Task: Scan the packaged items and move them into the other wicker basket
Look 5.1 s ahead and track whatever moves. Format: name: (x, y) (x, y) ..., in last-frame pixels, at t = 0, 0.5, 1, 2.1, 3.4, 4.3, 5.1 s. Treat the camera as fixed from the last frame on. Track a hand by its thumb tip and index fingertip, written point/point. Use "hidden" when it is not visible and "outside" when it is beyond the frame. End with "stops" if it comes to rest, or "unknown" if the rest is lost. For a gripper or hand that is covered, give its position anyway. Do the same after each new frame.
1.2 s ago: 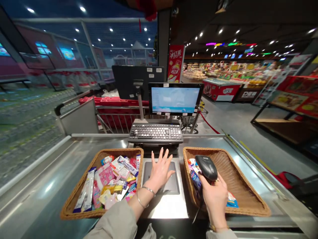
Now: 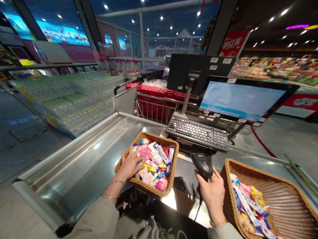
black handheld barcode scanner: (202, 165) (204, 168) (204, 169) (212, 173) (216, 174) (247, 184) (313, 221)
yellow snack bar: (149, 167) (149, 167) (150, 164) (190, 153) (197, 153) (208, 155) (239, 176)
left hand: (142, 167)/(143, 161) (142, 166)/(147, 162) (144, 166)/(148, 162) (184, 156)/(185, 152) (194, 156)/(196, 151) (208, 160)/(210, 154) (245, 180)/(247, 173)
right hand: (198, 172)/(201, 171) (199, 175)/(203, 174) (200, 176)/(204, 174) (212, 183)/(215, 178) (216, 185)/(216, 179) (242, 191)/(246, 186) (300, 223)/(302, 224)

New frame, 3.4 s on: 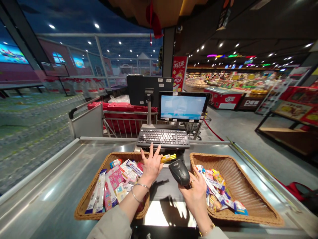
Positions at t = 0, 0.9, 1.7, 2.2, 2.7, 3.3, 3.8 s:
black handheld barcode scanner: (180, 172) (201, 171) (238, 180) (259, 193) (256, 188) (204, 167) (181, 169)
yellow snack bar: (168, 158) (177, 157) (203, 166) (211, 174) stops
left hand: (162, 163)/(163, 157) (174, 162)/(174, 155) (202, 168)/(202, 162) (210, 170)/(212, 166) (207, 167)/(204, 153) (167, 175)/(162, 157) (130, 188)/(129, 172)
right hand: (181, 182)/(181, 176) (199, 178)/(201, 173) (232, 185)/(236, 185) (250, 195)/(254, 199) (246, 188)/(249, 191) (200, 173)/(203, 173) (177, 177)/(181, 175)

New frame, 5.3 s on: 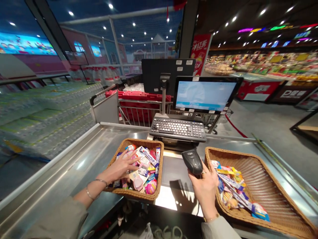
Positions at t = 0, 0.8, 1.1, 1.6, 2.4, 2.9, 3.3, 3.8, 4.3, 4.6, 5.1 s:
black handheld barcode scanner: (193, 162) (205, 163) (204, 165) (204, 165) (202, 166) (203, 167) (211, 170) (232, 176) (260, 187) (276, 195) (271, 188)
small pale wrapped snack: (143, 161) (183, 149) (191, 148) (197, 149) (197, 149) (197, 149) (204, 151) (218, 156) (230, 161) (238, 164) (231, 163)
left hand: (132, 178)/(138, 170) (175, 150)/(177, 143) (183, 151)/(184, 142) (188, 151)/(190, 142) (188, 152)/(189, 143) (189, 152)/(190, 143) (195, 154)/(197, 144) (208, 157)/(210, 147) (218, 161)/(222, 153) (225, 162)/(230, 152) (221, 158)/(220, 141)
right hand: (192, 170)/(195, 164) (208, 172)/(208, 169) (209, 174)/(208, 168) (210, 174)/(208, 172) (206, 175)/(205, 170) (209, 176)/(208, 169) (216, 179)/(217, 170) (232, 183)/(236, 178) (260, 196)/(261, 195) (273, 202)/(274, 205) (266, 192)/(268, 195)

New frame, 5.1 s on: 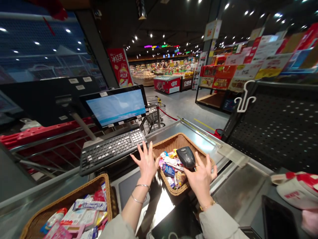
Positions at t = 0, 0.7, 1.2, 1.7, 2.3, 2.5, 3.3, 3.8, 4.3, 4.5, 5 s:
black handheld barcode scanner: (186, 157) (152, 163) (135, 174) (123, 187) (116, 196) (115, 197) (116, 195) (118, 194) (119, 192) (120, 191) (130, 189)
white and purple stick packet: outside outside outside outside outside outside outside outside outside outside (92, 201)
left hand: (158, 155)/(151, 143) (125, 171)/(114, 159) (102, 194)/(90, 183) (79, 231)/(64, 218) outside outside outside outside outside outside (96, 202)/(90, 206)
right hand: (185, 164)/(188, 163) (153, 170)/(156, 167) (139, 182)/(140, 180) (127, 195)/(129, 192) (119, 203)/(122, 203) (117, 204)/(121, 204) (117, 202)/(122, 200) (119, 202)/(123, 200) (122, 200)/(125, 198) (124, 199)/(126, 197) (136, 197)/(135, 195)

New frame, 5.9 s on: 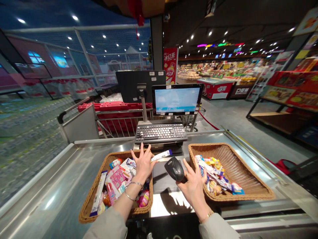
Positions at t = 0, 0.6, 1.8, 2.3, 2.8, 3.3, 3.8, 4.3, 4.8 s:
black handheld barcode scanner: (175, 169) (175, 169) (213, 166) (231, 169) (241, 171) (215, 160) (189, 159) (167, 163) (160, 167)
white and purple stick packet: (161, 155) (162, 154) (184, 156) (199, 168) (210, 172) stops
left hand: (155, 160)/(154, 159) (157, 158)/(155, 158) (177, 155)/(176, 154) (192, 158)/(193, 157) (203, 162)/(211, 153) (185, 158)/(189, 149) (161, 164)/(164, 155) (132, 179)/(136, 169) (100, 185)/(107, 174)
right hand: (181, 179)/(179, 176) (181, 179)/(179, 177) (212, 172)/(214, 170) (230, 174)/(232, 173) (238, 175)/(241, 175) (213, 166)/(216, 163) (189, 166)/(191, 162) (169, 171)/(169, 169) (161, 175)/(162, 174)

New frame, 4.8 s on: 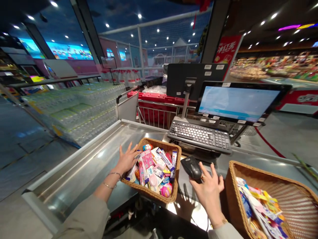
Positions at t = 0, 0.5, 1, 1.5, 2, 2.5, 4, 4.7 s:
black handheld barcode scanner: (192, 169) (190, 168) (193, 169) (196, 170) (199, 170) (202, 170) (215, 176) (217, 178)
white and purple stick packet: (132, 172) (132, 172) (133, 169) (152, 159) (155, 158) (158, 158) (197, 156) (203, 157)
left hand: (136, 158)/(142, 153) (131, 162)/(140, 162) (140, 157)/(139, 161) (147, 157)/(146, 158) (153, 161)/(153, 157) (155, 158)/(155, 157) (191, 156)/(190, 154) (196, 157)/(196, 155)
right hand: (192, 177)/(192, 176) (190, 177)/(191, 176) (193, 176)/(194, 175) (197, 178)/(197, 177) (200, 179)/(200, 178) (203, 180)/(203, 178) (219, 190)/(217, 185) (223, 192)/(219, 187)

